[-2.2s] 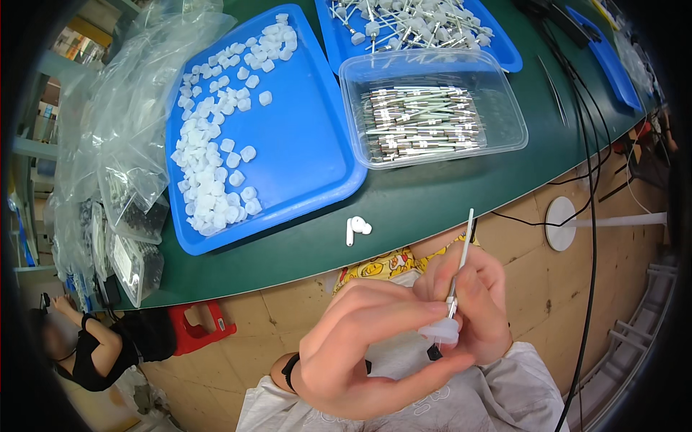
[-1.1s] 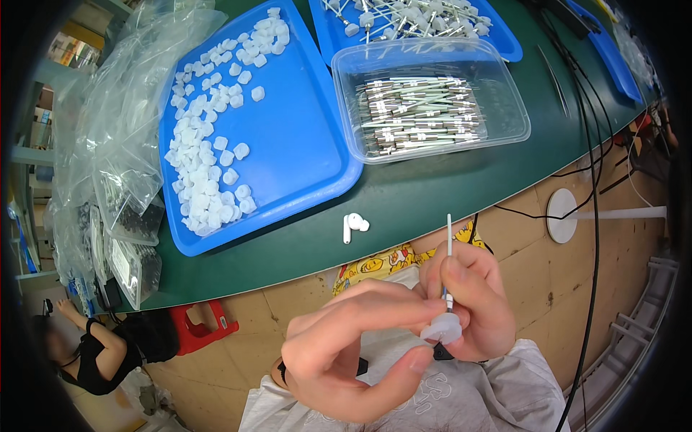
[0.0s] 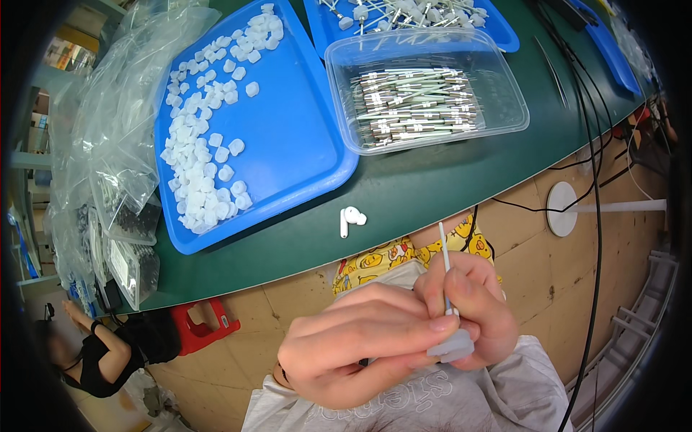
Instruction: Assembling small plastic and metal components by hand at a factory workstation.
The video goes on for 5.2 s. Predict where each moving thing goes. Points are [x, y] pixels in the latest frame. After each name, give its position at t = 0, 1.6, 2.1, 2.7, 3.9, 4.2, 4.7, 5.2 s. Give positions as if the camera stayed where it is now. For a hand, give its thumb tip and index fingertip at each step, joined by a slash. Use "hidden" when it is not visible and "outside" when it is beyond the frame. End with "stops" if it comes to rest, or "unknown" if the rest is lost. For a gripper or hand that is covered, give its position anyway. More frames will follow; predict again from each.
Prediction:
translucent white square plastic cap: [453, 346] [416, 304] outside hidden hidden hidden hidden hidden
thin rod with metal connector: [447, 270] [435, 240] outside hidden hidden hidden hidden hidden
translucent white square plastic cap: hidden hidden hidden hidden [339, 285] [332, 296] [358, 307] [362, 322]
thin rod with metal connector: hidden hidden hidden hidden [540, 276] [495, 274] [484, 338] [408, 350]
left hand: [428, 349]/[440, 316] [396, 313]/[409, 271] [233, 185]/[227, 156] [231, 178]/[228, 165] [322, 300]/[329, 259] [320, 311]/[324, 279] [341, 327]/[334, 277] [347, 338]/[328, 302]
right hand: [451, 272]/[438, 314] [435, 249]/[419, 266] outside [423, 86]/[417, 75] [459, 331]/[448, 280] [430, 317]/[437, 270] [406, 348]/[424, 316] [400, 370]/[421, 347]

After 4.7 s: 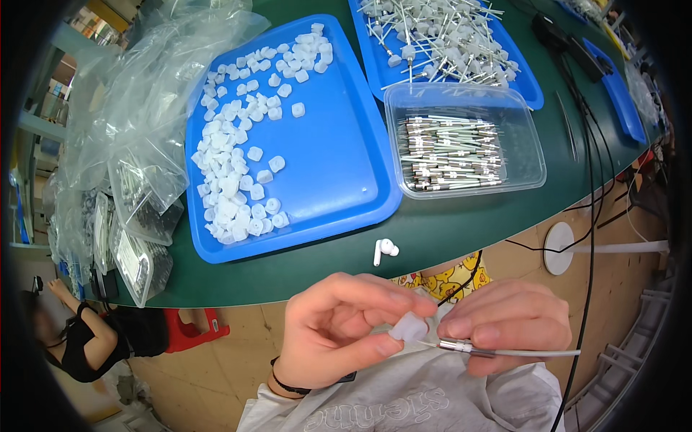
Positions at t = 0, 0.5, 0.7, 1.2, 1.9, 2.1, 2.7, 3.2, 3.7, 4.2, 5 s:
translucent white square plastic cap: [409, 329] [409, 342] [408, 341] [405, 344] [404, 344] [407, 349] [402, 355] [405, 353] [421, 354] [436, 355] [443, 352]
thin rod with metal connector: [506, 352] [446, 363] [444, 360] [440, 360] [440, 357] [442, 363] [444, 368] [447, 362] [480, 371] [496, 319] [464, 294]
left hand: [388, 346]/[395, 305] [390, 356]/[387, 325] [391, 353]/[386, 325] [393, 355]/[385, 326] [390, 356]/[385, 326] [391, 361]/[390, 328] [395, 369]/[374, 342] [406, 356]/[389, 341] [418, 357]/[411, 344] [428, 374]/[423, 331] [430, 364]/[430, 327]
right hand: [440, 363]/[468, 335] [433, 381]/[462, 359] [434, 381]/[462, 358] [436, 378]/[460, 357] [437, 376]/[460, 353] [440, 383]/[459, 357] [434, 384]/[463, 358] [436, 375]/[465, 351] [434, 375]/[455, 352] [457, 343]/[458, 330] [464, 304]/[440, 314]

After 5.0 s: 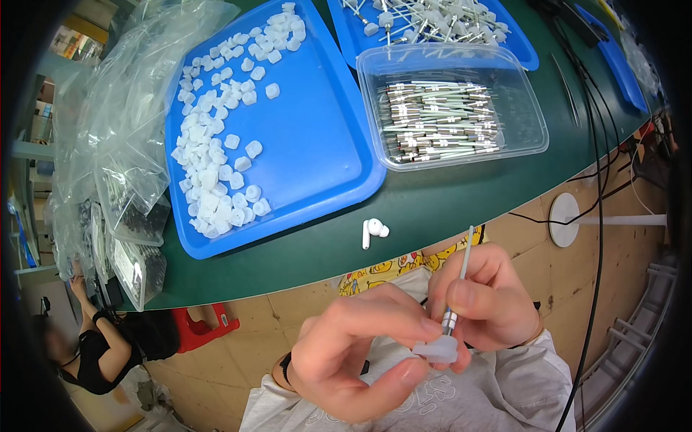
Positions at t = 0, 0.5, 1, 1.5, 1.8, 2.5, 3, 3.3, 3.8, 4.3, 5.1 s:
translucent white square plastic cap: [437, 350] [423, 339] [429, 339] [424, 333] [415, 340] [399, 351] hidden hidden hidden hidden hidden
thin rod with metal connector: [460, 281] [459, 275] [462, 275] [456, 272] [453, 274] [431, 279] hidden hidden hidden hidden hidden
translucent white square plastic cap: hidden hidden hidden hidden hidden hidden hidden hidden [227, 175] [332, 227] [359, 269]
bunch of thin rods with metal connectors: hidden hidden hidden hidden hidden hidden hidden hidden [466, 68] [499, 136] [530, 280]
left hand: [423, 361]/[418, 322] [418, 353]/[406, 312] [410, 352]/[415, 314] [412, 340]/[412, 309] [414, 351]/[407, 318] [394, 347]/[390, 322] [242, 182]/[233, 159] [258, 186]/[246, 163] [243, 177]/[230, 163] [329, 256]/[309, 197] [352, 292]/[328, 226]
right hand: [461, 292]/[433, 305] [451, 289]/[429, 299] [456, 289]/[432, 296] [449, 286]/[425, 295] [438, 302]/[415, 297] [419, 322]/[398, 310] [497, 75]/[481, 38] [467, 113]/[459, 98] [481, 63]/[483, 57] [522, 120]/[515, 105] [545, 287]/[546, 235]

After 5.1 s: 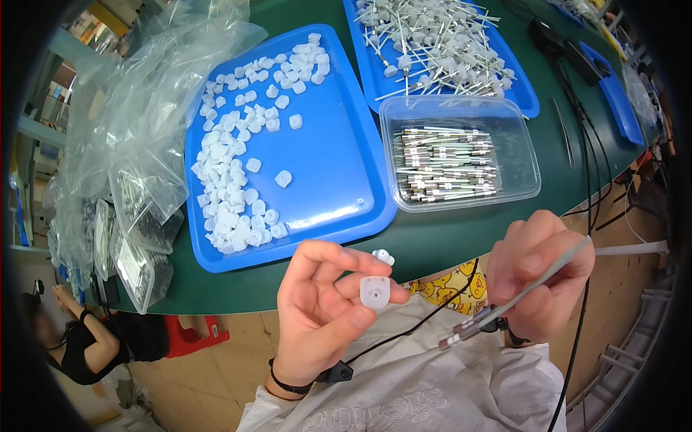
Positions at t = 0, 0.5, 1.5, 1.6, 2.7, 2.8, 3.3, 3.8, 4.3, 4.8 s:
translucent white square plastic cap: [375, 292] [349, 292] [384, 354] [384, 356] [393, 360] [392, 359] [391, 348] [393, 329] [352, 295] hidden
bunch of thin rods with metal connectors: [510, 302] [517, 313] [483, 385] [482, 384] [464, 389] [464, 388] [465, 369] [452, 348] [464, 288] [449, 221]
left hand: [370, 310]/[350, 255] [353, 308]/[353, 280] [376, 372]/[366, 328] [373, 374]/[368, 329] [377, 367]/[387, 339] [377, 366]/[387, 338] [376, 355]/[385, 323] [380, 341]/[386, 307] [381, 306]/[388, 277] [297, 255]/[294, 250]
right hand: [521, 307]/[525, 270] [523, 326]/[551, 278] [486, 424]/[523, 409] [485, 424]/[521, 411] [460, 418]/[495, 410] [457, 418]/[492, 409] [453, 391]/[486, 381] [453, 375]/[462, 358] [462, 293]/[455, 278] [448, 228]/[445, 209]

